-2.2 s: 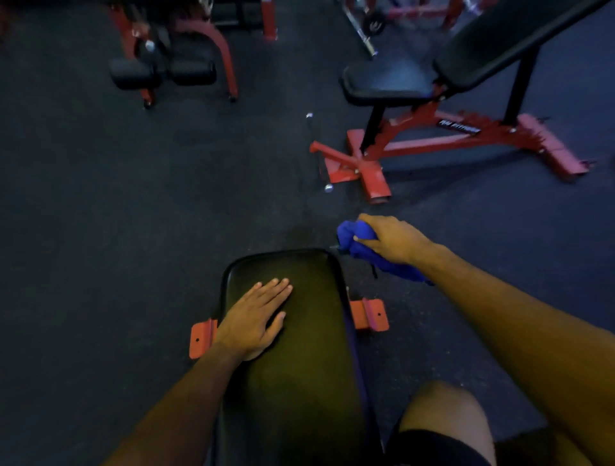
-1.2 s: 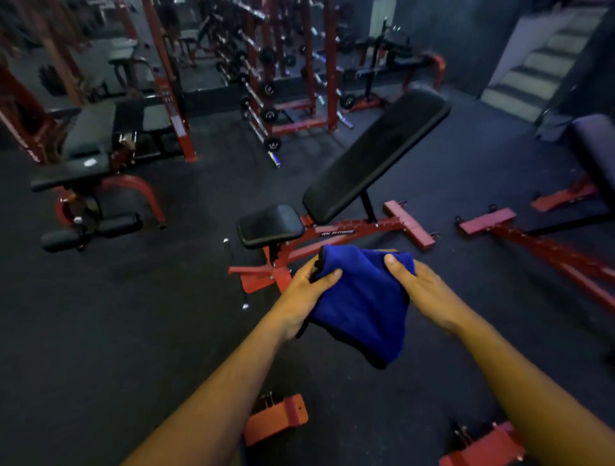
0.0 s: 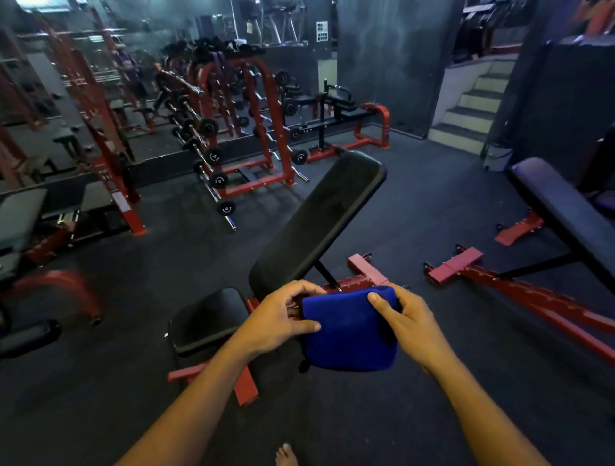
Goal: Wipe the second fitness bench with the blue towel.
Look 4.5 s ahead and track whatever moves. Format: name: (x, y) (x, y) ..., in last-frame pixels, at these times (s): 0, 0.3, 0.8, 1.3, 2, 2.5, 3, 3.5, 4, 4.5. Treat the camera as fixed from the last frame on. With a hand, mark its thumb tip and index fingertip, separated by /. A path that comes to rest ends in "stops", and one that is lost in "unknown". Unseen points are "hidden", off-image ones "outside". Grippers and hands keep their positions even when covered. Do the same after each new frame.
blue towel: (349, 330) (338, 289) (331, 233) (361, 195) (372, 174) (381, 161) (369, 153) (377, 156) (351, 147) (394, 162)
left hand: (324, 324)/(328, 298) (328, 265)/(320, 271) (301, 207)/(303, 200) (334, 179)/(337, 161) (348, 178)/(353, 164) stops
right hand: (372, 291)/(365, 299) (357, 248)/(347, 254) (340, 202)/(345, 210) (382, 176)/(380, 184) (381, 166)/(381, 170) (376, 149)/(381, 155) (359, 150)/(360, 149) (372, 152)/(369, 151) (349, 146)/(349, 147) (404, 150)/(406, 148)

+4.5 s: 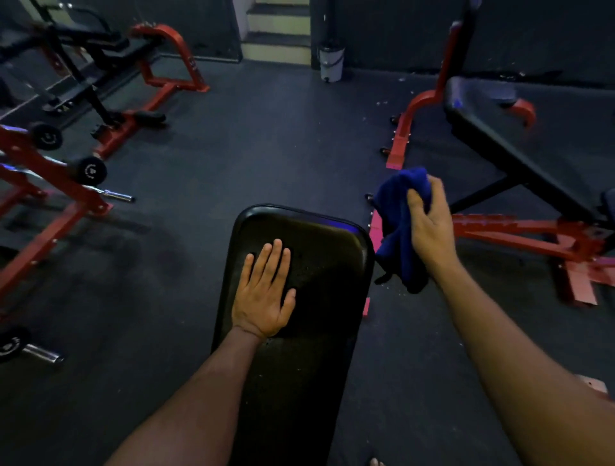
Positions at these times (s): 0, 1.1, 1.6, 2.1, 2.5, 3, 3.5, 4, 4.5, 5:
blue towel: (400, 227) (351, 347) (366, 265) (354, 353) (359, 260) (369, 294) (340, 260) (315, 246) (326, 262) (272, 266)
left hand: (292, 289)/(284, 248) (292, 291)/(283, 251) (291, 293)/(282, 252) (290, 293)/(281, 252) (289, 295)/(282, 253) (292, 299)/(285, 253) (259, 337)/(245, 302) (257, 338)/(243, 301) (258, 338)/(243, 301) (258, 364)/(236, 330)
right hand: (411, 193)/(410, 182) (347, 335)/(369, 308) (367, 238)/(375, 213) (353, 323)/(370, 297) (350, 248)/(363, 218) (354, 286)/(356, 240) (327, 273)/(334, 233) (287, 258)/(284, 220) (309, 282)/(295, 245) (259, 273)/(240, 247)

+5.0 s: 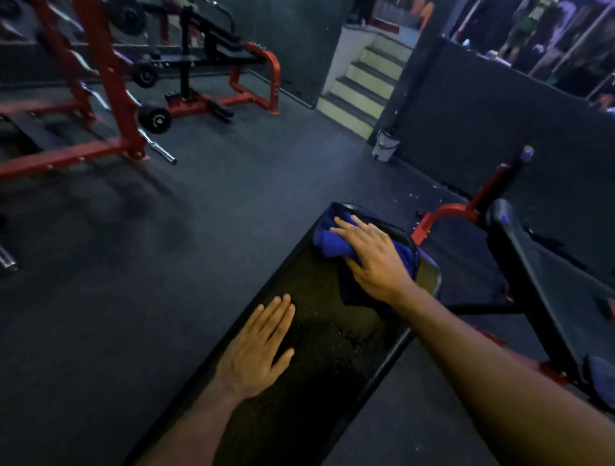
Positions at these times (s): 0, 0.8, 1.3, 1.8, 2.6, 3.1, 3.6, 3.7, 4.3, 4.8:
blue towel: (360, 256) (300, 278) (317, 274) (420, 297) (354, 401) (402, 310) (336, 418) (325, 436) (358, 351) (358, 394)
left hand: (291, 345)/(289, 301) (284, 356)/(284, 315) stops
right hand: (347, 256)/(336, 227) (294, 268)/(281, 245) (313, 289)/(291, 260) (416, 300)/(417, 261) (338, 429)/(325, 382) (389, 340)/(380, 299) (316, 441)/(307, 394) (313, 453)/(304, 400) (341, 375)/(341, 337) (366, 394)/(356, 353)

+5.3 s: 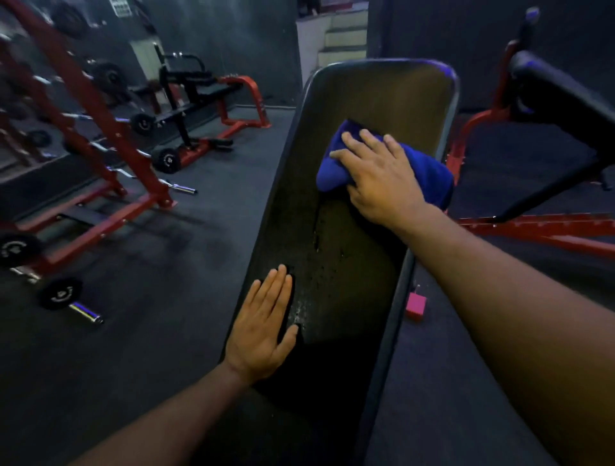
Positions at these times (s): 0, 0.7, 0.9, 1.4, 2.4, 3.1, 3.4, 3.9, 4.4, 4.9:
blue towel: (381, 168) (373, 158) (358, 175) (292, 255) (276, 260) (292, 194) (267, 247) (439, 242) (423, 196) (399, 312)
left hand: (295, 322)/(288, 275) (283, 323)/(283, 277) (284, 324)/(284, 279) (281, 325)/(283, 281) (268, 352)/(272, 308) (267, 355)/(270, 311) (265, 356)/(271, 313) (330, 246)/(339, 200) (348, 217)/(355, 180) (347, 219)/(353, 180)
right hand: (348, 184)/(336, 152) (355, 172)/(343, 129) (338, 188)/(320, 148) (296, 229)/(272, 203) (262, 270)/(239, 248) (272, 209)/(257, 187) (246, 259)/(232, 243) (472, 190)/(459, 170) (416, 159)/(432, 139) (394, 287)/(402, 278)

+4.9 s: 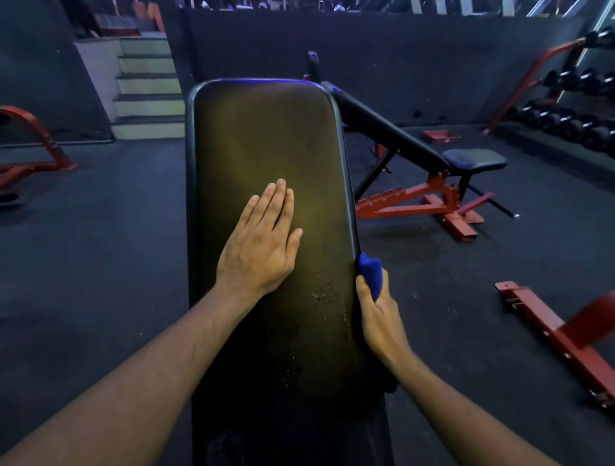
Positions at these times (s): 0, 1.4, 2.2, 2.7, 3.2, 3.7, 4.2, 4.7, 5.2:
blue towel: (371, 293) (363, 288) (335, 253) (353, 384) (333, 289) (310, 346) (320, 389) (352, 437) (281, 356)
left hand: (295, 228)/(284, 191) (295, 229)/(284, 190) (286, 236)/(285, 194) (292, 231)/(286, 193) (273, 259)/(274, 223) (269, 262)/(274, 227) (268, 269)/(271, 234) (269, 270)/(271, 236) (229, 241)/(235, 204)
right hand: (360, 274)/(360, 264) (356, 279)/(366, 255) (314, 264)/(314, 228) (321, 398)/(310, 359) (319, 259)/(323, 230) (275, 347)/(276, 312) (310, 358)/(297, 325) (322, 450)/(315, 405) (277, 338)/(266, 302)

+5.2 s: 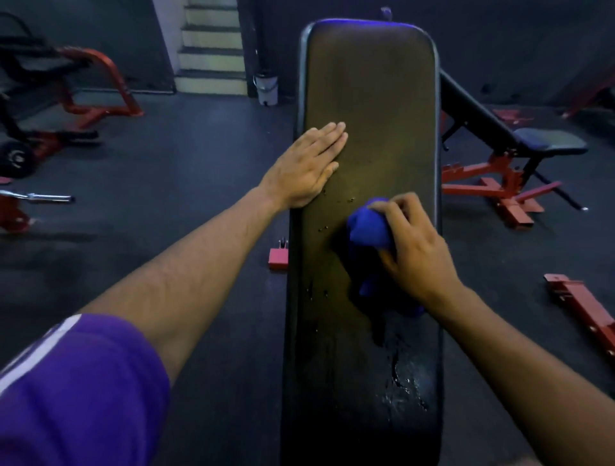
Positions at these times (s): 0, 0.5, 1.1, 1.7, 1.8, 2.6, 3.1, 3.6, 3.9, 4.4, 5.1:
blue towel: (379, 255) (335, 265) (344, 253) (330, 335) (329, 333) (411, 302) (446, 206) (446, 307) (454, 353) (442, 282) (445, 288)
left hand: (334, 164)/(341, 134) (326, 161)/(337, 135) (326, 165)/(335, 137) (326, 169)/(332, 140) (325, 174)/(330, 144) (397, 196)/(413, 154) (421, 170)/(419, 138) (424, 173)/(421, 140) (424, 200)/(416, 165) stops
right hand: (376, 240)/(372, 210) (298, 264)/(299, 240) (314, 246)/(305, 224) (289, 354)/(278, 326) (298, 336)/(282, 312) (416, 272)/(414, 247) (454, 169)/(455, 161) (445, 287)/(453, 263) (447, 319)/(447, 299) (442, 261)/(447, 242) (444, 273)/(449, 255)

